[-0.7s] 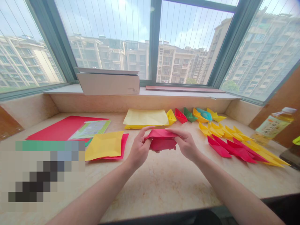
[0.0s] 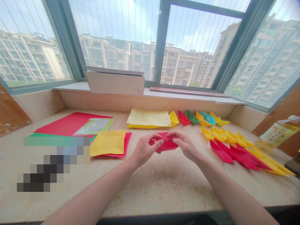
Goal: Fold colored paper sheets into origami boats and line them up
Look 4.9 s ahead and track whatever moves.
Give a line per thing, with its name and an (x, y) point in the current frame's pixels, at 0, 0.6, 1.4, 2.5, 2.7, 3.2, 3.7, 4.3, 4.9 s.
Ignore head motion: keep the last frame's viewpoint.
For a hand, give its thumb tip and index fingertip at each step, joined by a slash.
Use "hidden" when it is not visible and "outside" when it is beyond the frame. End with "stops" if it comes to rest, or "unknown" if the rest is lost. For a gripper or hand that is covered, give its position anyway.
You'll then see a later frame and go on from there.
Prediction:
red origami boat: (165, 141) (163, 141) (161, 143) (160, 148) (158, 147) (160, 145) (162, 140) (169, 134) (169, 138)
left hand: (164, 140)/(163, 140) (161, 138)/(160, 133) (153, 143)/(155, 145) (156, 143)/(152, 149) (154, 146)/(151, 147) (157, 145)/(155, 147) (161, 143)/(160, 146) (167, 138)/(166, 140) (167, 143)/(165, 150)
right hand: (173, 139)/(167, 138) (168, 139)/(167, 134) (169, 144)/(166, 147) (165, 145)/(163, 146) (164, 147)/(162, 149) (165, 145)/(165, 146) (170, 137)/(170, 136) (166, 140)/(160, 138) (182, 126)/(172, 131)

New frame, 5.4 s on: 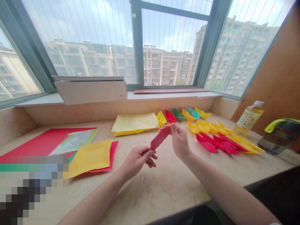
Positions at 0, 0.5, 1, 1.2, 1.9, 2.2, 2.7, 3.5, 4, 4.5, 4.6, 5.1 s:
red origami boat: (160, 137) (152, 149) (142, 142) (140, 143) (139, 146) (140, 144) (146, 146) (145, 146) (149, 150) (149, 152) (149, 152) (147, 150)
left hand: (156, 151)/(155, 157) (155, 150)/(156, 151) (147, 142)/(149, 141) (146, 141)/(146, 136) (146, 142)/(149, 139) (147, 145)/(149, 139) (152, 148)/(155, 140) (145, 147)/(144, 139) (146, 150)/(151, 147) (146, 151)/(152, 150) (147, 151)/(152, 151) (143, 148)/(145, 150)
right hand: (172, 124)/(163, 126) (160, 133)/(155, 135) (160, 131)/(155, 129) (152, 143)/(149, 135) (153, 148)/(149, 148) (154, 145)/(151, 144) (152, 146)/(150, 146) (154, 148)/(151, 143) (155, 148)/(152, 148) (151, 151)/(151, 152) (151, 151)/(151, 152) (150, 150)/(150, 149)

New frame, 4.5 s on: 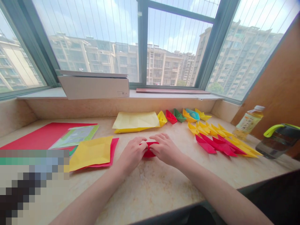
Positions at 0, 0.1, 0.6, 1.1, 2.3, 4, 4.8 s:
red origami boat: (150, 149) (150, 149) (147, 147) (173, 130) (182, 128) (186, 131) (186, 131)
pale yellow paper sheet: (136, 120) (136, 120) (136, 120) (136, 120) (136, 120) hidden (156, 133)
left hand: (147, 149)/(152, 148) (147, 149)/(152, 149) (143, 145)/(145, 147) (146, 145)/(147, 146) (144, 144)/(145, 147) (137, 141)/(138, 144) (137, 133)/(140, 131)
right hand: (151, 149)/(151, 150) (151, 149)/(150, 150) (150, 148)/(150, 147) (180, 131)/(180, 132) (181, 129)/(184, 131) unknown

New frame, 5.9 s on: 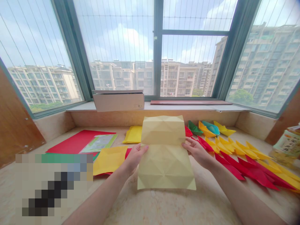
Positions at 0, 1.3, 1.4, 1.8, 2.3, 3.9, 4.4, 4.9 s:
pale yellow paper sheet: (165, 152) (166, 141) (163, 143) (155, 150) (157, 152) (133, 153) (170, 170) (162, 157)
left hand: (151, 146)/(154, 144) (150, 145)/(152, 137) (149, 144)/(152, 136) (149, 145)/(155, 138) (149, 146)/(151, 139) unknown
right hand: (182, 143)/(178, 137) (182, 141)/(177, 134) (177, 146)/(171, 141) (174, 161)/(164, 155) (174, 159)/(166, 156) (169, 165)/(160, 153) unknown

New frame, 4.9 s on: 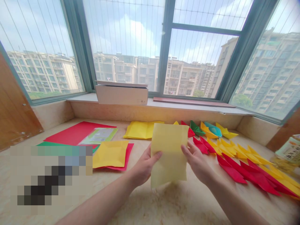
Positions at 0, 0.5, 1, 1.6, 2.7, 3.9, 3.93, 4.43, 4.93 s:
pale yellow paper sheet: (169, 154) (167, 171) (169, 181) (171, 182) (179, 145) (166, 152) (167, 152) (180, 161) (168, 146)
left hand: (163, 152)/(163, 141) (154, 142)/(159, 140) (161, 149)/(165, 148) (161, 149)/(165, 149) (166, 154)/(172, 161) (158, 144)/(161, 141) (159, 145)/(162, 141) (155, 149)/(162, 144) (162, 147)/(159, 140)
right hand: (185, 144)/(177, 137) (176, 154)/(169, 150) (186, 143)/(179, 141) (189, 143)/(181, 142) (187, 142)/(182, 140) (176, 154)/(171, 157) (177, 154)/(171, 154) (188, 153)/(189, 153) (182, 145)/(177, 139)

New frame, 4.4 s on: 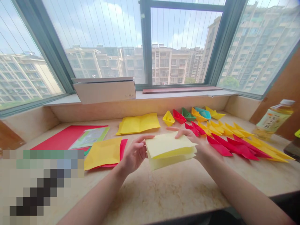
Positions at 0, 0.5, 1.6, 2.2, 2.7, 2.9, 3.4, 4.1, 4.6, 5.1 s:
pale yellow paper sheet: (170, 148) (159, 136) (160, 135) (157, 140) (164, 152) (162, 150) (161, 150) (161, 139) (163, 145) (164, 139)
left hand: (146, 142)/(153, 136) (152, 139)/(150, 132) (144, 134)/(151, 144) (146, 135)/(148, 137) (153, 144)/(154, 150) (153, 144)/(153, 152) (150, 141)/(150, 149) (141, 135)/(149, 132) (143, 134)/(148, 130) (142, 133)/(144, 133)
right hand: (177, 140)/(178, 140) (171, 133)/(167, 129) (165, 144)/(169, 153) (165, 149)/(170, 156) (174, 138)/(171, 148) (172, 138)/(176, 147) (178, 132)/(177, 149) (174, 129)/(172, 142) (172, 132)/(168, 142) (177, 127)/(171, 133)

